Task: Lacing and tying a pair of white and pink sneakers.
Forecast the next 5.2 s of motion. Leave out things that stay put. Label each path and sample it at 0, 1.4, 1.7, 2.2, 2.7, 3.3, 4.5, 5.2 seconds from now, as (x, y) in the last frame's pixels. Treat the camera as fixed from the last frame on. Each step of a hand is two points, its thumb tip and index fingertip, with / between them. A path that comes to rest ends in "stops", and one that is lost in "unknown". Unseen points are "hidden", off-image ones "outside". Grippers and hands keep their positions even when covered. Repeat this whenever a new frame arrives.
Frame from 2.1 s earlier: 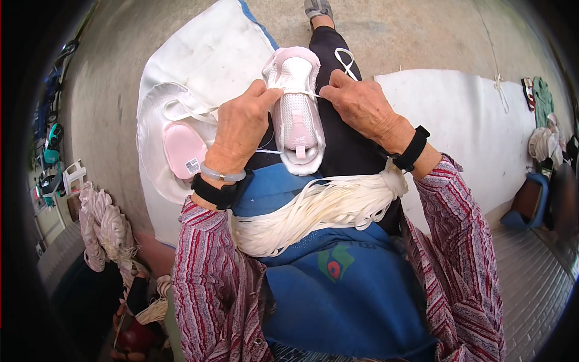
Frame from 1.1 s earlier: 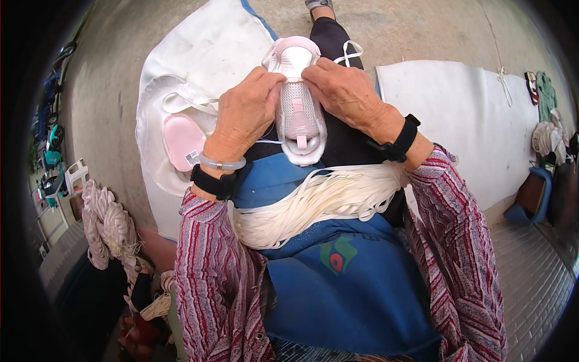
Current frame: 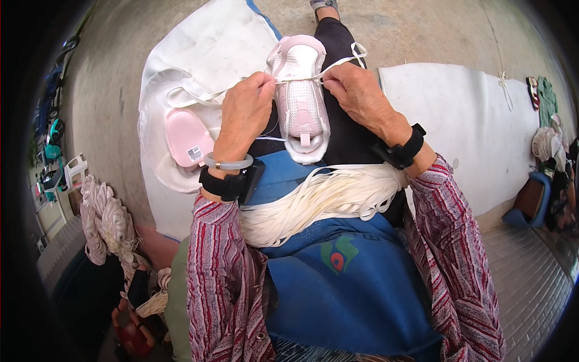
left hand: (271, 82)/(270, 83) (275, 75)/(275, 83) (276, 75)/(273, 81) (279, 69)/(280, 76) (277, 64)/(279, 69) (281, 73)/(278, 74) (287, 90)/(279, 82) (310, 89)/(293, 79)
right hand: (328, 82)/(330, 81) (324, 77)/(325, 78) (320, 79)/(323, 81) (323, 73)/(326, 76) (325, 74)/(329, 78) (324, 74)/(327, 77) (319, 92)/(320, 83) (326, 92)/(327, 85)

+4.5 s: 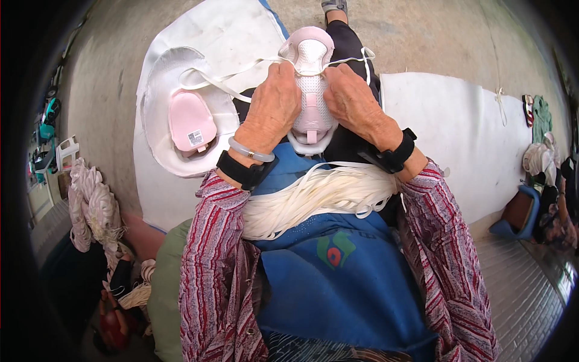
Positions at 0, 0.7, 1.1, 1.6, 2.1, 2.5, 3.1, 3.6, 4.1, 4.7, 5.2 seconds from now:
white flat shoelace: (309, 74) (318, 74) (318, 71) (318, 72) (305, 72) (279, 66) (293, 67) (292, 67) (293, 87) (297, 102) (329, 123)
left hand: (295, 83)/(288, 74) (318, 84)/(303, 73) (313, 81)/(302, 70) (321, 86)/(307, 75) (298, 88)/(290, 65) (296, 93)/(281, 66) (287, 85)/(290, 69) (286, 83)/(292, 73) (282, 95)/(276, 73) (306, 89)/(305, 108) (369, 261)/(355, 256)
right hand: (326, 88)/(328, 80) (333, 89)/(333, 83) (330, 89)/(333, 83) (330, 87)/(330, 81) (325, 88)/(322, 81) (297, 96)/(304, 93) (301, 86)/(308, 84) (296, 77)/(307, 79) (307, 132)/(316, 138) (301, 142)/(310, 139) (314, 105)/(320, 127)

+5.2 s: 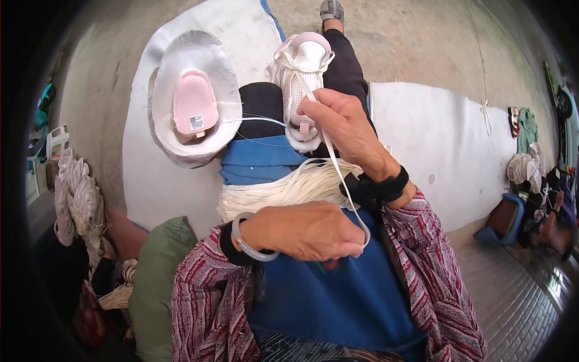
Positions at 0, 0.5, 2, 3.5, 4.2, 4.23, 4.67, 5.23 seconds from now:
white flat shoelace: (317, 118) (286, 119) (308, 105) (303, 72) (316, 101) (317, 100) (299, 71) (295, 66)
left hand: (354, 253)/(340, 249) (292, 80)/(306, 103) (280, 66)/(285, 65) (299, 130)/(301, 135) (293, 111)/(299, 117) (293, 110)/(300, 115) (289, 110)/(294, 110) (290, 109)/(299, 118)
right hand: (304, 101)/(308, 122) (295, 245)/(314, 240) (364, 238)/(355, 237) (325, 87)/(327, 82) (345, 199)/(356, 195) (344, 187)/(353, 183) (314, 77)/(321, 76) (313, 68)/(315, 63)

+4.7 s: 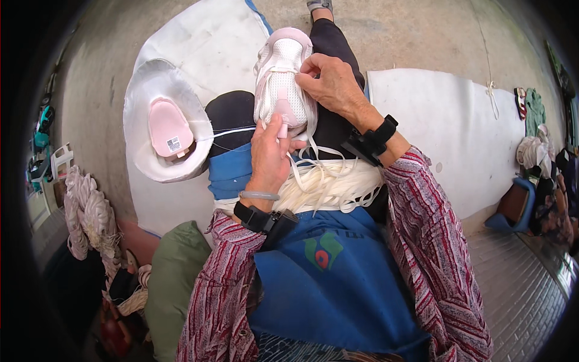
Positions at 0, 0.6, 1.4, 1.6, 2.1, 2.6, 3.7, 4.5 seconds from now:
white and pink sneaker: (286, 85) (281, 81) (277, 86) (282, 89) (279, 88) (278, 85) (279, 86) (275, 93)
white flat shoelace: (282, 71) (276, 68) (274, 74) (271, 81) (274, 75) (273, 74) (277, 74) (262, 93)
left hand: (276, 115)/(282, 113) (275, 114)/(287, 123) (291, 143)/(299, 142) (272, 145)/(276, 144) (311, 147)/(304, 142) (319, 136)/(317, 137) (295, 128)/(284, 140) (250, 158)/(261, 172)
right hand: (299, 76)/(307, 74) (296, 67)/(298, 61) (295, 72)/(300, 70) (293, 67)/(295, 61) (298, 73)/(298, 70) (295, 63)/(298, 58) (301, 102)/(313, 100) (293, 112)/(304, 122)

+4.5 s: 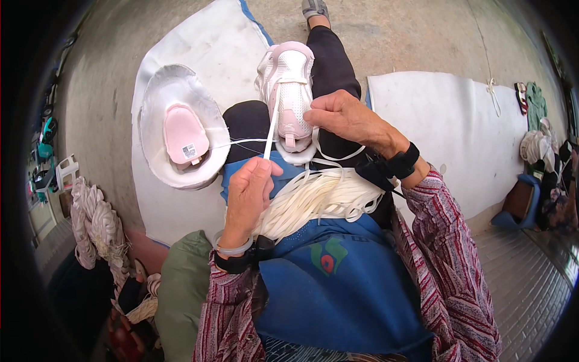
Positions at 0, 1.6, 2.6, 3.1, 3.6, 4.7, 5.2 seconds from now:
white and pink sneaker: (289, 100) (294, 118) (294, 118) (294, 118) (294, 118) (296, 105) (295, 99)
white flat shoelace: (277, 100) (243, 95) (190, 84) (279, 212) outside (278, 88) (294, 75)
left hand: (268, 162)/(278, 176) (153, 139)/(212, 140) (73, 136)/(112, 140) unknown
right hand: (307, 117)/(318, 127) (328, 123)/(317, 139) (273, 55)/(273, 63) unknown

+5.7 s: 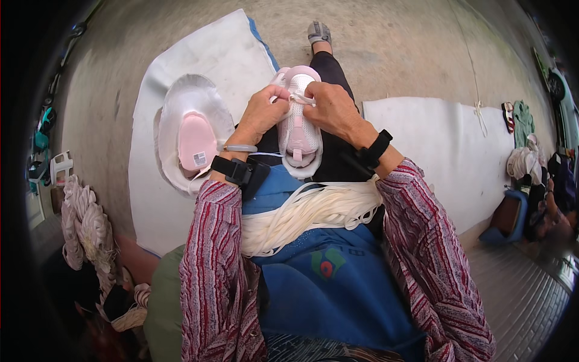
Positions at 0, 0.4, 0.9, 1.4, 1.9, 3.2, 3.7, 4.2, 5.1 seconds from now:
white flat shoelace: (299, 99) (304, 99) (307, 103) (331, 123) (305, 128) (323, 177) (320, 183) (318, 190) (301, 109)
left hand: (288, 104)/(289, 99) (290, 105)/(290, 99) (293, 100)/(287, 101) (295, 101)/(289, 102) (284, 125)/(291, 127) (322, 189)/(324, 191) (321, 189)/(319, 168) (312, 118)/(324, 119) (290, 134)/(295, 147)
right hand: (309, 105)/(311, 98) (321, 101)/(327, 99) (320, 115)/(324, 109) (306, 143)/(303, 126) (319, 137)/(315, 135) (347, 158)/(333, 151) unknown

